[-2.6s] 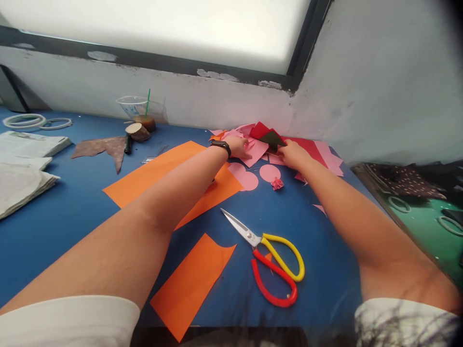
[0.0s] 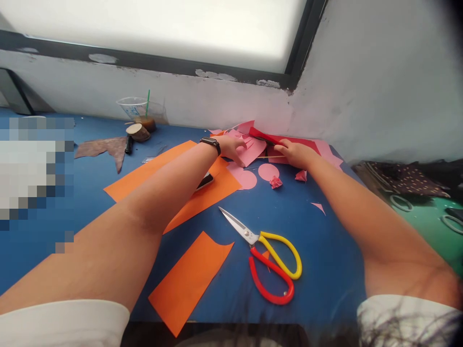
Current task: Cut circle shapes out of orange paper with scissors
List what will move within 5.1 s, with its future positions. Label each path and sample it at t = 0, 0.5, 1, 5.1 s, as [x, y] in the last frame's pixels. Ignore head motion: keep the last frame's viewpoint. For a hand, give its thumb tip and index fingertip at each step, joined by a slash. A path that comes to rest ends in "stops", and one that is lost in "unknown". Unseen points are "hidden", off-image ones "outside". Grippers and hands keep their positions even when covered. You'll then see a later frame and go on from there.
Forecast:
left hand: [247, 170]/[245, 149] [245, 171]/[247, 149] [250, 156]/[246, 144] [235, 156]/[234, 143]
right hand: [280, 158]/[272, 152] [270, 160]/[274, 159] [270, 159]/[275, 160] unknown

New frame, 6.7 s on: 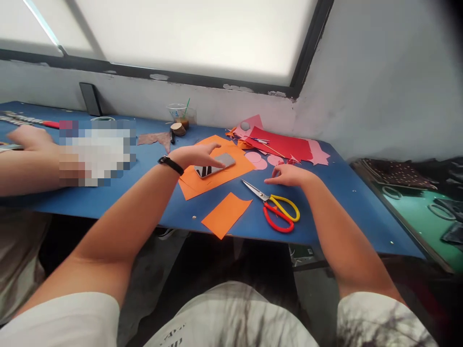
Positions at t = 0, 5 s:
scissors with red and yellow handles: [270, 203] [283, 155]
small orange paper piece: [226, 215] [259, 164]
right hand: [264, 183]/[274, 181] [262, 157]/[276, 156]

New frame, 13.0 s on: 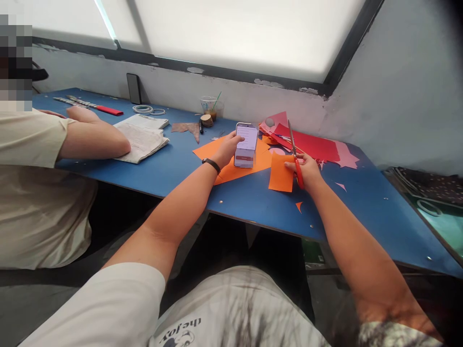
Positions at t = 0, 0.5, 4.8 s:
scissors with red and yellow handles: hidden [296, 158] [309, 151]
small orange paper piece: hidden [282, 172] [281, 154]
smartphone: [245, 146] hidden [236, 161]

